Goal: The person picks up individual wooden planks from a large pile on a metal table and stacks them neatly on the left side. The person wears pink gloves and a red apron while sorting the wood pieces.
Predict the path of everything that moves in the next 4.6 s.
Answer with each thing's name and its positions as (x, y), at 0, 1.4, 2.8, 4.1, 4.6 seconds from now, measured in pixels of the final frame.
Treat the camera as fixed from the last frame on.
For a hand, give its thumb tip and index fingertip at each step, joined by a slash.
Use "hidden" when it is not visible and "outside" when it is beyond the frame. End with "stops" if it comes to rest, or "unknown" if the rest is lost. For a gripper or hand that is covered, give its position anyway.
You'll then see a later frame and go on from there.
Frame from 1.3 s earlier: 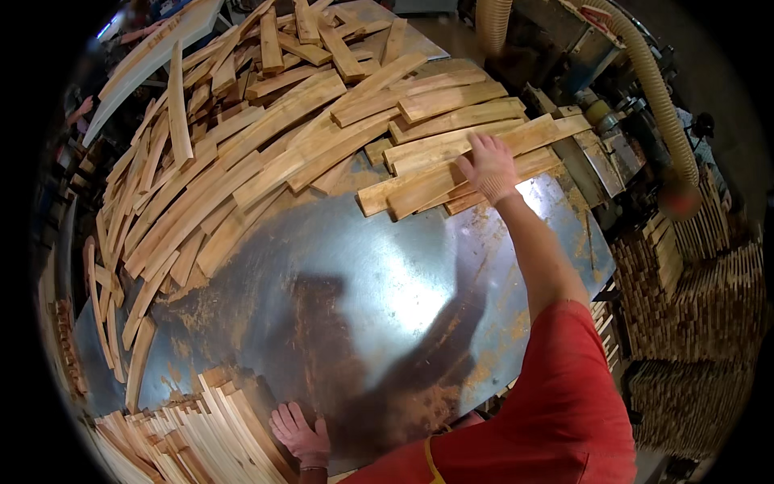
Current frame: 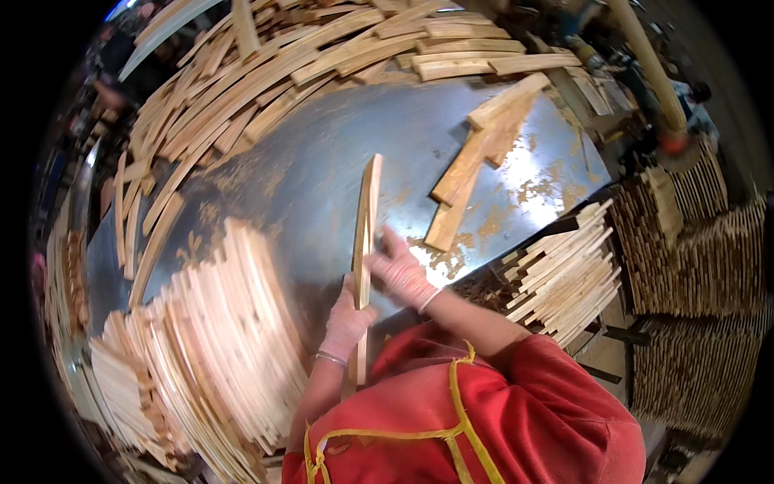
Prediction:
pale wooden plank: (365, 260) (345, 219) (293, 241) (201, 389) hidden
tan wooden plank: (455, 203) (357, 203) (320, 199) (294, 299) (294, 299)
left hand: (376, 309)/(347, 278) (355, 302)/(333, 285) (363, 315)/(365, 308) (237, 416)/(212, 407) (298, 317)/(268, 295)
right hand: (373, 251)/(387, 229) (382, 307)/(379, 272) (358, 256)/(351, 256) (375, 341)/(359, 319) (354, 298)/(349, 275)

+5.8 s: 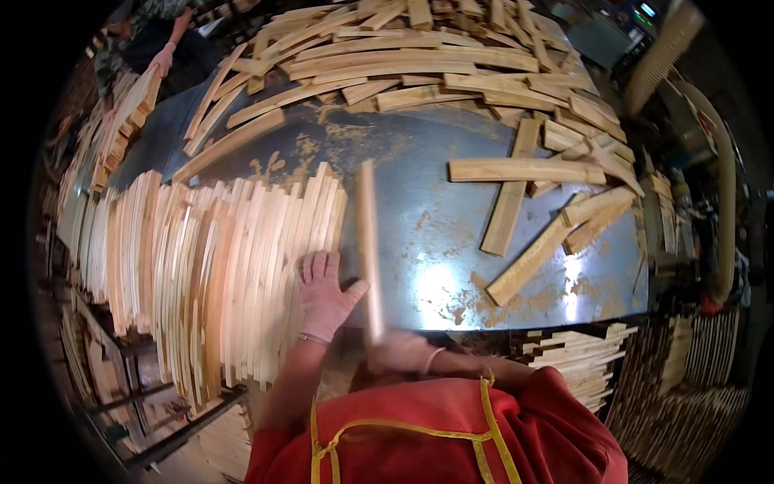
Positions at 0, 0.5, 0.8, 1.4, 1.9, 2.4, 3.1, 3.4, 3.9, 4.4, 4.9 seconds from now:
long pale wooden plank: (371, 254) (332, 273) (332, 273) (332, 273) hidden hidden hidden hidden hidden hidden hidden
wide tan wooden plank: (526, 171) (526, 171) (516, 164) (485, 261) (353, 291) (339, 259) (343, 253) stops
flat yellowish wooden plank: (510, 188) (510, 187) (489, 188) (434, 271) (384, 272) (352, 261) stops
long brown wooden plank: (530, 260) (530, 260) (530, 260) (530, 260) (530, 260) (530, 260) (530, 260) (530, 260) (485, 283) (484, 118) hidden
brown wooden plank: (597, 226) (597, 226) (597, 226) (597, 226) (597, 226) (597, 226) (591, 228) (597, 233) (529, 273) stops
light wooden plank: hidden hidden hidden hidden hidden hidden hidden hidden hidden (619, 160) (549, 160)
left hand: (358, 289)/(329, 253) (329, 303)/(317, 268) (324, 303)/(317, 268) (418, 322)/(414, 277) (340, 341)/(352, 336) (350, 318)/(325, 285) (327, 323)/(315, 291) (339, 319)/(322, 288) (348, 314)/(328, 282) (346, 318)/(331, 287) (345, 318)/(332, 291)
right hand: (373, 364)/(379, 356) (506, 190)/(526, 192) (492, 186)/(493, 179) (428, 298)/(434, 286) (379, 303)/(391, 278) (404, 271)/(410, 245) (576, 225)/(597, 234) (573, 235)/(588, 236) (425, 331)/(417, 329) (449, 205)/(447, 190) (453, 185)/(448, 157)

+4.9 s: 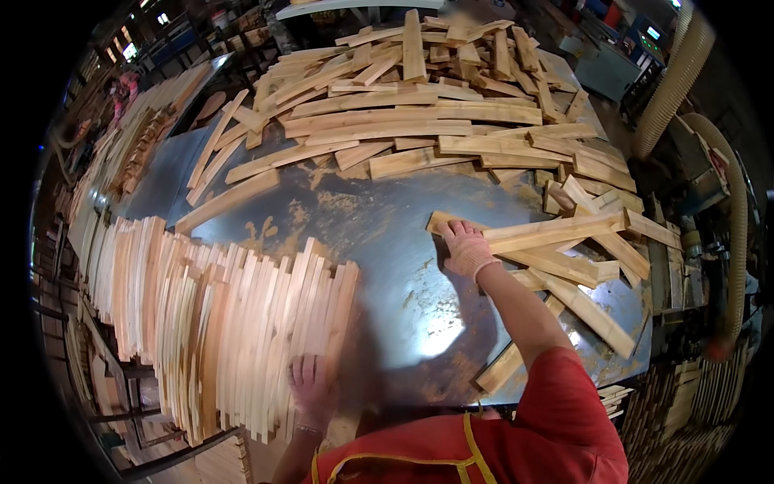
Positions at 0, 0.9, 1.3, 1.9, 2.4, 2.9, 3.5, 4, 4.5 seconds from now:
short pale wooden plank: (568, 275) (568, 275) (568, 275) (568, 275) (568, 275) (568, 275) (509, 290) (314, 335) hidden
brown wooden plank: (520, 345) (520, 345) (520, 345) (520, 345) (520, 345) (520, 345) (520, 345) (520, 345) (495, 352)
orange-tan wooden plank: (518, 250) (518, 250) (518, 250) (462, 268) (302, 343) (312, 371) (221, 338) hidden hidden
light wooden plank: (547, 232) (524, 246) (369, 327) (205, 348) hidden hidden hidden hidden hidden
left hand: (334, 382)/(322, 358) (335, 379)/(320, 351) (364, 371)/(360, 332) (221, 375)/(204, 358) (334, 394)/(320, 354) (320, 370)/(315, 343) (242, 365)/(220, 342) (289, 401)/(289, 391) (232, 402)/(216, 381)
right hand: (446, 256)/(443, 226) (505, 239)/(540, 231) (417, 367)/(414, 344) (481, 295)/(486, 274) (342, 332)/(331, 321) (383, 366)/(365, 338) (529, 305)/(524, 272) (449, 340)/(455, 316) (480, 353)/(513, 335)

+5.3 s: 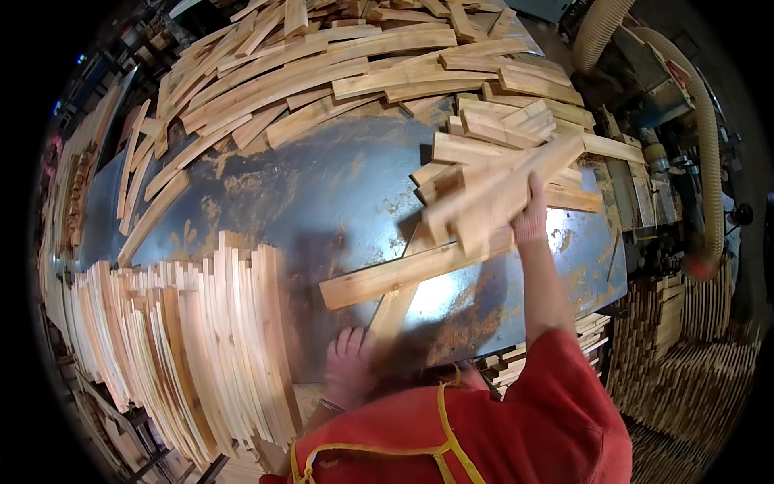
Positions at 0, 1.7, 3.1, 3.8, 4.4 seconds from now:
brown wooden plank: (394, 309) (321, 291) (339, 320) stops
left hand: (383, 366)/(369, 331) (342, 381)/(309, 358) (202, 410)/(182, 398) (237, 411)/(224, 401) (221, 401)/(206, 391)
right hand: (537, 175)/(521, 169) (350, 287)/(347, 276) (383, 262)/(384, 238) (435, 253)/(420, 236) (383, 338)/(372, 324)

